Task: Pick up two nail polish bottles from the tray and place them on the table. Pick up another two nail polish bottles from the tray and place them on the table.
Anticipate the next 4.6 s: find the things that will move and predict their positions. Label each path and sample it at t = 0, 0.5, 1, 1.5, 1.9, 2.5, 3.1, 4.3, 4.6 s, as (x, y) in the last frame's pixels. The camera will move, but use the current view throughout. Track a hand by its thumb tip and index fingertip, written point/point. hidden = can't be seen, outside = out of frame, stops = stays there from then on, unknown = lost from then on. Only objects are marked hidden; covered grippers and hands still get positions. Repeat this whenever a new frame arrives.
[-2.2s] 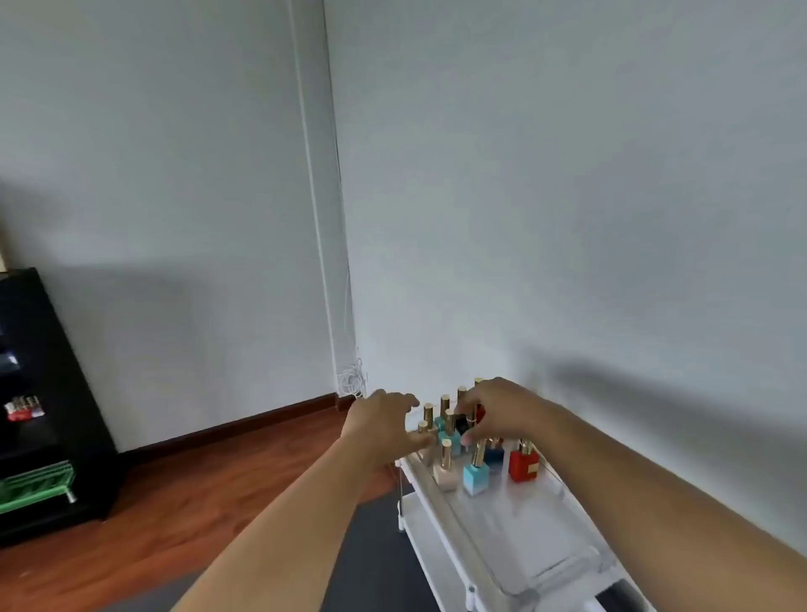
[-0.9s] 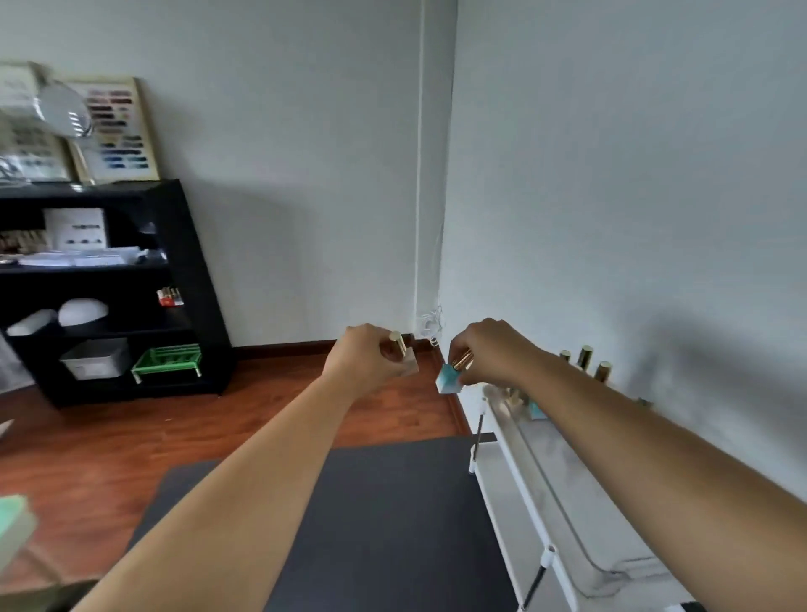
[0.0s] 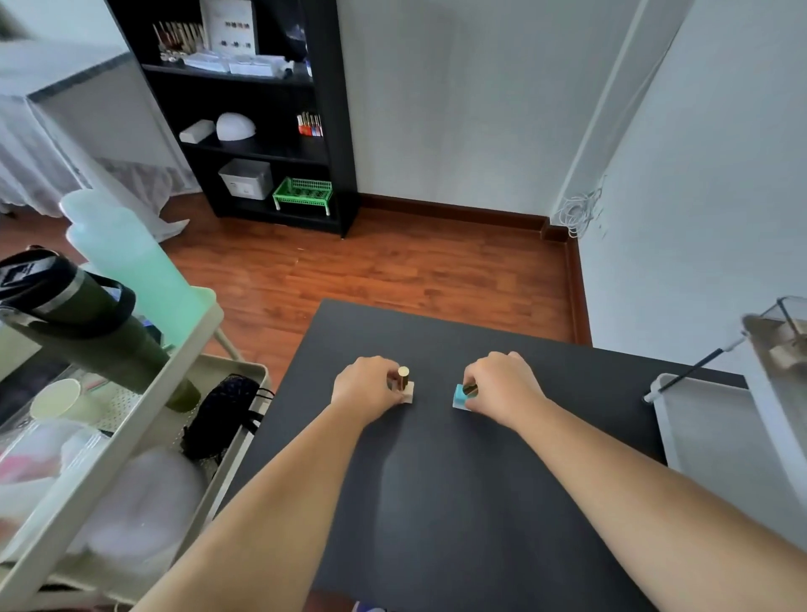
dark blue nail polish bottle: outside outside outside outside outside (741, 264) (529, 398) (513, 434) (513, 434)
red nail polish bottle: outside outside outside outside outside (800, 286) (577, 399) (559, 439) (559, 439)
left hand: (405, 391)/(398, 387) (467, 317)/(462, 292) outside outside outside (755, 286)/(743, 269) (528, 404)/(529, 394) (398, 393)/(388, 367) (397, 409)/(392, 377)
right hand: (471, 392)/(466, 386) (524, 313)/(533, 295) outside outside outside outside (577, 408)/(590, 389) (442, 376)/(430, 355) (411, 385)/(394, 359)

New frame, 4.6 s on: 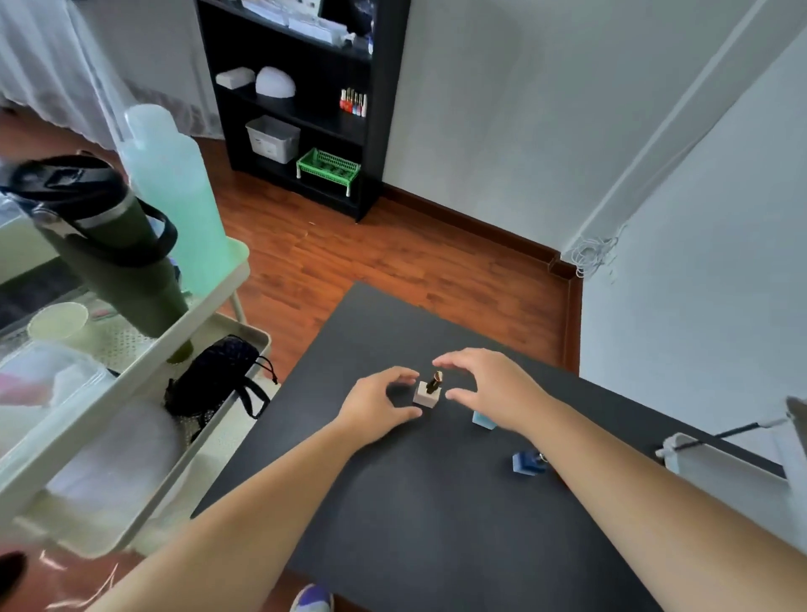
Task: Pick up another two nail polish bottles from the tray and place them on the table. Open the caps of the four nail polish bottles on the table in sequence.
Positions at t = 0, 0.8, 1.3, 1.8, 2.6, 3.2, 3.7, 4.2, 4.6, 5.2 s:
left hand: (420, 412)/(420, 378) (418, 406)/(424, 396) (421, 406)/(424, 395) (419, 406)/(425, 395) (421, 405)/(422, 393) (420, 405)/(423, 393) (420, 406)/(423, 394) (444, 447)/(435, 425) (486, 425)/(483, 396) (486, 427)/(481, 413)
right hand: (446, 392)/(432, 362) (424, 385)/(436, 378) (426, 396)/(424, 373) (425, 387)/(429, 379) (426, 386)/(439, 386) (431, 389)/(423, 379) (431, 386)/(427, 380) (505, 380)/(489, 363) (509, 413)/(494, 399) (495, 414)/(493, 386)

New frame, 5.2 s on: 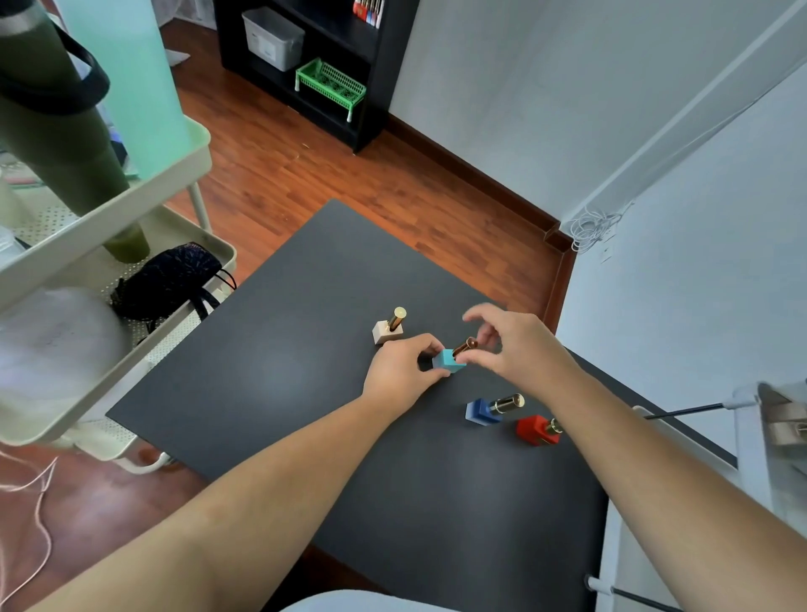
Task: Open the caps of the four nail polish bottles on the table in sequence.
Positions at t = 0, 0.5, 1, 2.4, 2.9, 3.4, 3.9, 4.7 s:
left hand: (446, 371)/(444, 356) (445, 370)/(442, 355) (443, 369)/(440, 356) (441, 366)/(440, 351) (438, 375)/(437, 333) (472, 429)/(474, 386) (477, 421)/(486, 404) (474, 420)/(484, 400)
right hand: (457, 357)/(461, 328) (459, 353)/(458, 342) (455, 351)/(463, 335) (461, 343)/(459, 341) (456, 343)/(463, 318) (518, 408)/(503, 379) (504, 403)/(509, 393) (504, 408)/(496, 388)

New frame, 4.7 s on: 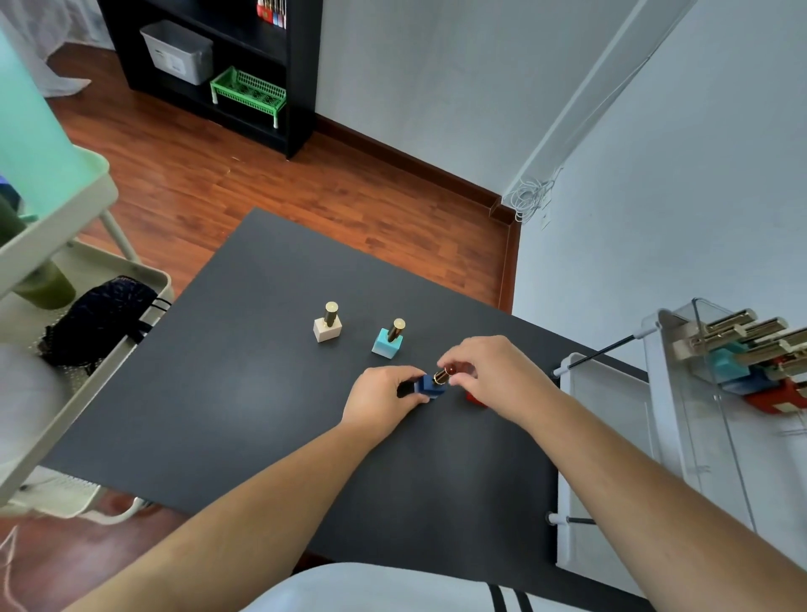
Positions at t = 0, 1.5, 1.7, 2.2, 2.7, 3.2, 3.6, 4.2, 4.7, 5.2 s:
red nail polish bottle: (474, 399) (474, 399) (474, 399) (474, 399) (491, 391) (493, 412) stops
left hand: (424, 395)/(431, 375) (421, 389)/(426, 371) (421, 385)/(426, 370) (419, 415)/(414, 407) (484, 410)/(480, 377) (481, 423)/(483, 405) stops
right hand: (444, 377)/(436, 361) (438, 370)/(437, 368) (438, 367)/(437, 367) (512, 337)/(508, 338) (513, 383)/(498, 359) (504, 403)/(506, 389) (511, 403)/(513, 397) (512, 408)/(504, 394) (505, 407)/(513, 392) (506, 401)/(504, 388)

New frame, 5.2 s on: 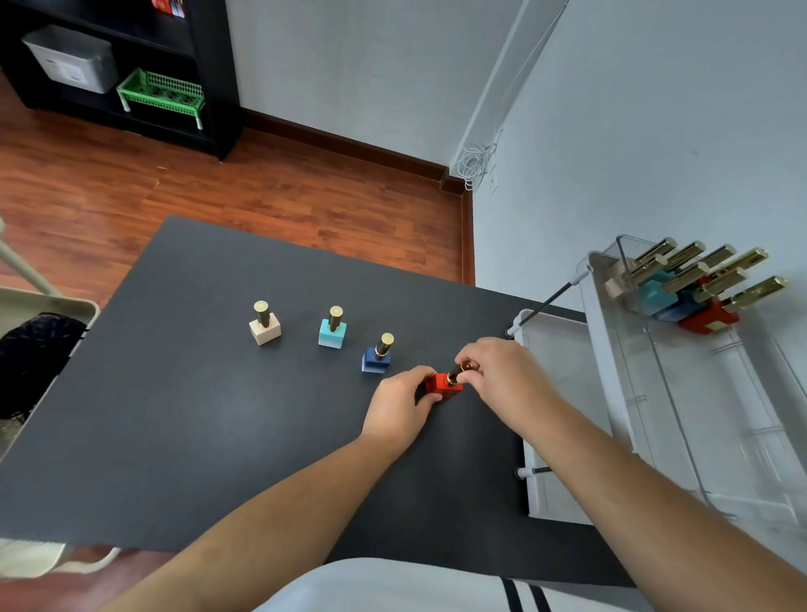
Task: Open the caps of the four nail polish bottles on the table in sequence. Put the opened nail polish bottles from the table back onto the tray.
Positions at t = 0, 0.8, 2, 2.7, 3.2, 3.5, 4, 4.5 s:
dark blue nail polish bottle: (377, 357) (377, 357) (387, 348) (711, 237) (704, 318) (687, 326) (676, 329) (676, 329)
red nail polish bottle: (444, 382) (442, 384) (457, 373) outside (745, 353) (729, 352) hidden hidden
left hand: (437, 390)/(438, 371) (434, 393)/(438, 372) (393, 360)/(392, 346) (721, 267)/(728, 251) (718, 332)/(704, 323) (695, 341)/(698, 340) (670, 244)/(675, 201) (251, 325)/(243, 266)
right hand: (456, 369)/(454, 356) (454, 368)/(458, 360) (440, 376)/(452, 360) (780, 328)/(798, 308) (723, 360)/(730, 333) (710, 359)/(716, 334) (773, 254)/(794, 246) (345, 345)/(354, 300)

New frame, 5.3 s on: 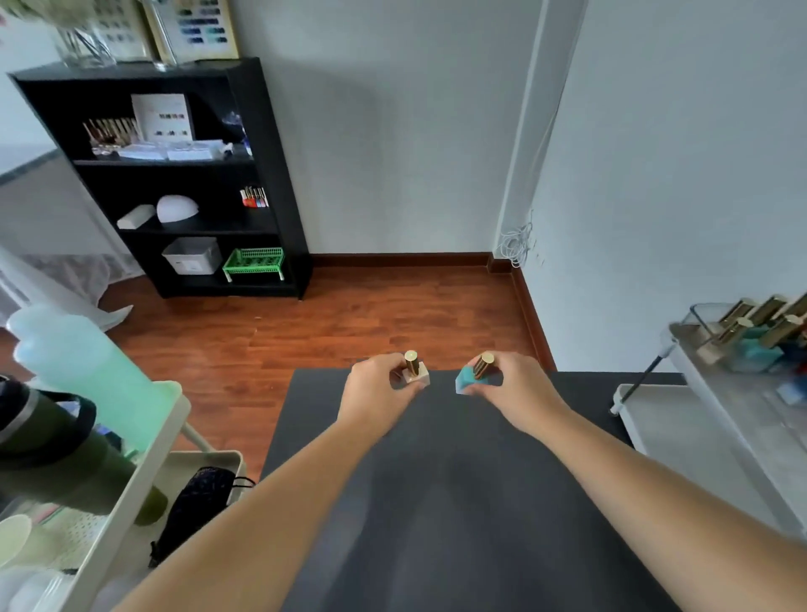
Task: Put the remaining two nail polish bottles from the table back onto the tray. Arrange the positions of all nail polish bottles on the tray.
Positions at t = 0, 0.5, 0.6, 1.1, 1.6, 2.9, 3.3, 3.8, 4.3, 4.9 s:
beige nail polish bottle: (415, 371) (692, 282) (754, 298) (773, 362) (754, 386) (762, 384) stops
turquoise nail polish bottle: (470, 376) (773, 291) outside outside (802, 389) stops
dark blue nail polish bottle: (798, 338) (798, 338) (798, 338) (798, 338) (798, 338) outside outside outside outside hidden
left hand: (420, 384)/(413, 378) (700, 287)/(682, 290) (760, 313)/(740, 308) (781, 370)/(769, 358) (752, 400)/(732, 367) outside outside outside (763, 297)/(761, 286) (750, 319)/(747, 315)
right hand: (461, 387)/(467, 367) (743, 310)/(753, 299) (789, 329)/outside (792, 386)/(800, 372) (777, 398)/(776, 377) outside outside outside outside/(806, 290) (788, 322)/(770, 312)

